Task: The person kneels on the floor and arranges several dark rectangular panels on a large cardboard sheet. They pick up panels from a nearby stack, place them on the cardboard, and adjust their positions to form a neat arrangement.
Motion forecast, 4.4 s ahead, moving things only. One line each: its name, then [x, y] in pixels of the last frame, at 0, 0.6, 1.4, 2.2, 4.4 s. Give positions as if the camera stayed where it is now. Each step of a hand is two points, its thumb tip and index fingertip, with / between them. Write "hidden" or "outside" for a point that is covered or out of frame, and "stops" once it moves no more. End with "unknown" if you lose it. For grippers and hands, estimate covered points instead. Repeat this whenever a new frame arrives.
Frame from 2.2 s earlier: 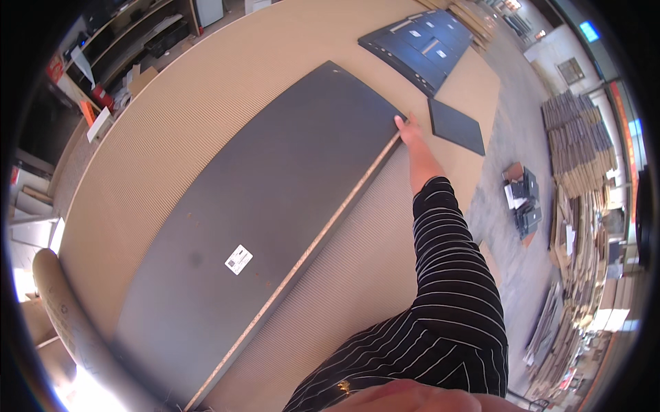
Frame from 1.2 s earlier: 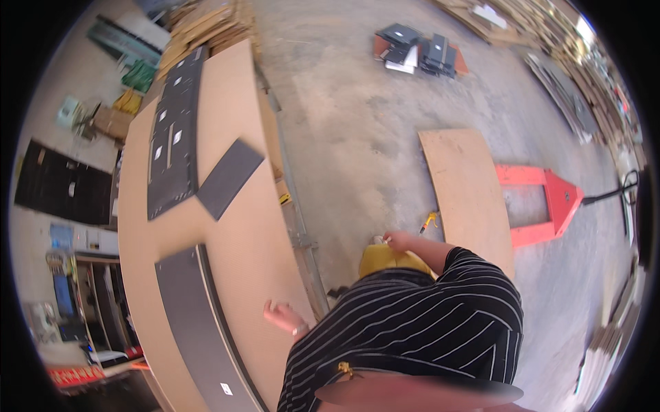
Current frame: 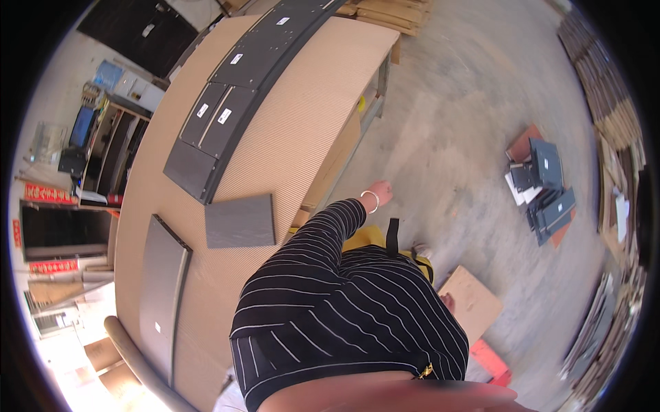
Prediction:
dark panel with edge strip and low label: [547, 165] [547, 165] [547, 165] [547, 165] [555, 151]
left hand: [388, 195]/[388, 194] [418, 205]/[410, 207] [459, 134]/[457, 137] [515, 140]/[508, 137] [541, 123]/[536, 133]
right hand: [443, 296]/[442, 292] [525, 234]/[522, 233] [522, 256]/[518, 258] [540, 221]/[533, 226] [573, 161]/[568, 169]

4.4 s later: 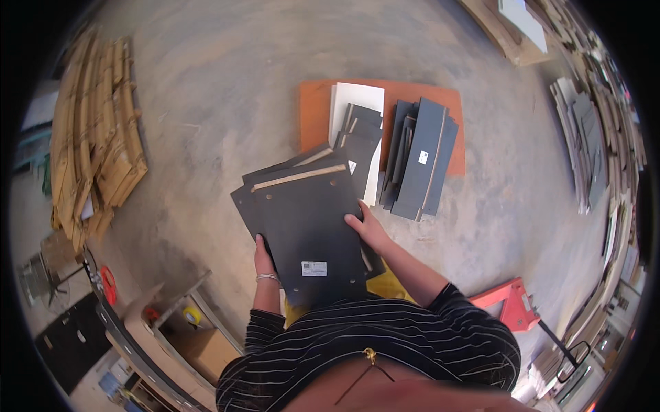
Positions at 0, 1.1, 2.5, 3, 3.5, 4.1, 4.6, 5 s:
dark panel with edge strip and low label: [309, 232] [268, 359] [283, 299] [271, 286] [231, 290] [228, 277] [229, 269] [249, 301]
left hand: [258, 233]/[273, 232] [294, 384]/[296, 373] [303, 311]/[308, 316] [287, 304]/[291, 311] [238, 313]/[237, 320] [239, 296]/[241, 308] [237, 283]/[240, 292] [260, 312]/[267, 320]
right hand: [347, 215]/[359, 199] [240, 353]/[239, 347] [268, 291]/[260, 291] [258, 271]/[248, 271] [230, 270]/[221, 258] [226, 257]/[222, 251] [226, 254]/[223, 247] [247, 286]/[241, 281]

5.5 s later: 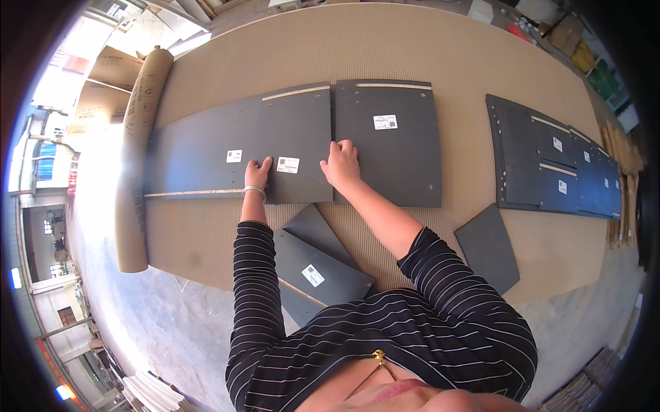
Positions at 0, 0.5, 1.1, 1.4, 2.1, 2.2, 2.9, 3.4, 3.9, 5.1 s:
dark panel with edge strip and low label: [296, 145] [251, 158] [259, 164] [271, 155] [270, 156] [269, 157] [267, 157] [262, 162] stops
wide dark panel with edge strip and holes: [388, 143] [388, 143] [398, 145] [402, 146] [405, 150] [406, 150] [411, 145] [408, 142] [416, 149] [416, 149]
small dark panel with strip and label: [315, 277] [315, 277] [315, 277] [315, 277] [315, 277] [315, 277] [315, 277] [315, 277] [325, 296] [218, 268]
plain dark panel with label: [317, 230] [317, 230] [317, 230] [317, 230] [317, 230] [317, 230] [317, 230] [317, 230] [332, 252] [212, 231]
left hand: [270, 157]/[256, 161] [224, 173]/[227, 181] [233, 173]/[223, 176] [242, 158]/[230, 164] [246, 173]/[228, 166] [240, 183]/[218, 183] [240, 191]/[233, 205] [270, 303]/[251, 302] [306, 320]/[297, 321] [210, 284]/[223, 283]
right hand: [325, 162]/[334, 150] [405, 145]/[416, 130] [454, 155]/[453, 155] [458, 162]/[452, 160] [461, 162]/[458, 162] [464, 164]/[461, 162] [465, 162]/[462, 163] [450, 159]/[454, 159] [460, 162]/[464, 159] [256, 266]/[266, 245]

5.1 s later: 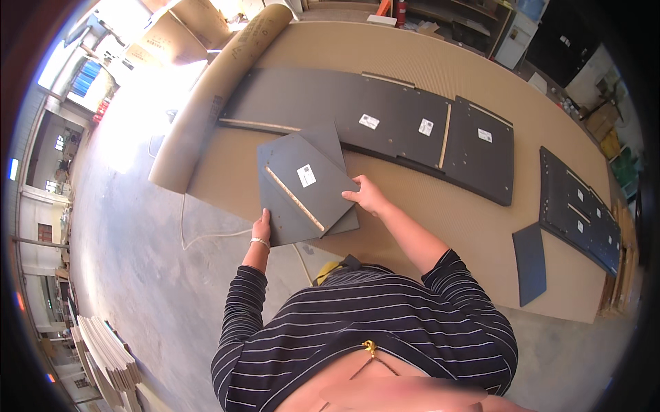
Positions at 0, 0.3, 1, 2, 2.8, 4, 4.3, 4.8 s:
small dark panel with strip and label: [304, 183] [304, 152] [402, 259] [414, 239] [411, 249] hidden hidden hidden
plain dark panel with label: [318, 146] [271, 127] [318, 103] [309, 100] [321, 157] hidden hidden hidden
left hand: [264, 207]/[272, 212] [243, 155]/[249, 165] [287, 107]/[282, 115] [278, 119]/[271, 118] [408, 300]/[419, 298] [508, 405]/[510, 401] [533, 379]/[533, 374] [525, 404]/[524, 401]
right hand: [342, 193]/[352, 180] [344, 171]/[349, 166] [393, 313]/[393, 311] [407, 282]/[404, 279] [384, 379]/[377, 376] [404, 398]/[399, 397] outside outside

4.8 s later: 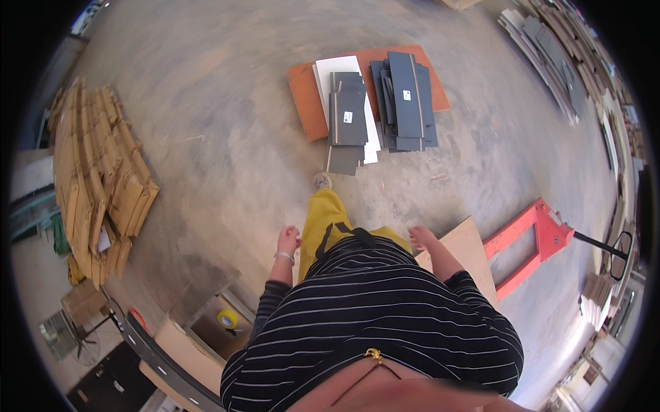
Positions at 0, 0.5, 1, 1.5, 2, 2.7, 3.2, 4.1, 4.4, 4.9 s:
long dark panel with strip and label: [406, 97] [406, 97] [406, 97] [406, 104] [412, 111] [421, 115] [420, 101] [451, 105] [484, 85] [399, 130]
stack of assorted dark panels: [384, 100] [384, 100] [384, 100] [381, 99] [386, 99] [392, 96] [387, 79] [423, 98] [487, 73] [386, 121]
left hand: [295, 228]/[294, 228] [307, 138]/[307, 139] [379, 129]/[372, 136] [378, 104]/[369, 112] [390, 113]/[374, 118] [393, 111]/[382, 118] [385, 95]/[367, 108] [450, 116]/[434, 144] [510, 93]/[501, 124] [409, 140]/[402, 158]
right hand: [407, 230]/[406, 235] [414, 212]/[419, 215] [445, 139]/[448, 144] [435, 119]/[431, 125] [441, 121]/[436, 131] [449, 113]/[444, 120] [463, 105]/[456, 111] [466, 74]/[456, 86] [475, 42]/[469, 58] [413, 94]/[406, 105]

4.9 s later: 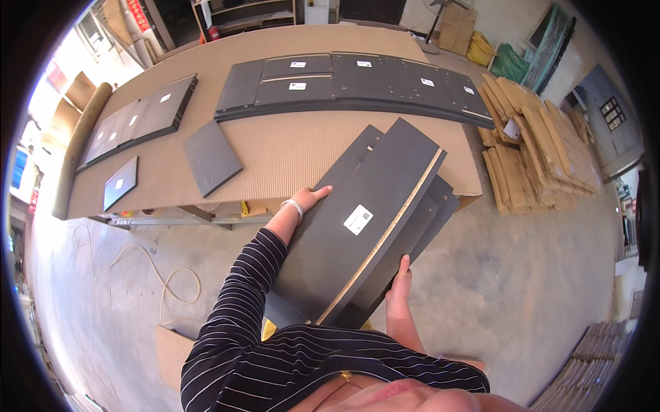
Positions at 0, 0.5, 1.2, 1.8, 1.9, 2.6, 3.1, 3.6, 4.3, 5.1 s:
long dark panel with strip and label: [358, 222] [376, 195] [380, 183] [369, 172] [369, 172] [356, 181] [315, 117] [291, 110] [289, 87] [283, 82]
stack of assorted dark panels: [356, 162] [392, 136] [384, 203] [353, 166] stops
left hand: [331, 187]/[318, 199] [368, 149]/[350, 159] [364, 140]/[358, 135] [224, 209]/[220, 219] [225, 208]/[219, 215] [264, 178]/[263, 193] [240, 120]/[237, 138] [234, 116]/[225, 126] [245, 94]/[234, 101] [236, 98]/[224, 100]
right hand: [406, 257]/[395, 260] [410, 234]/[396, 237] [399, 228]/[387, 232] [469, 222]/[463, 229] [483, 199]/[480, 206] [452, 152]/[454, 159] [400, 92]/[409, 102] [367, 98]/[379, 101] [355, 76]/[364, 78] [368, 74]/[375, 75]

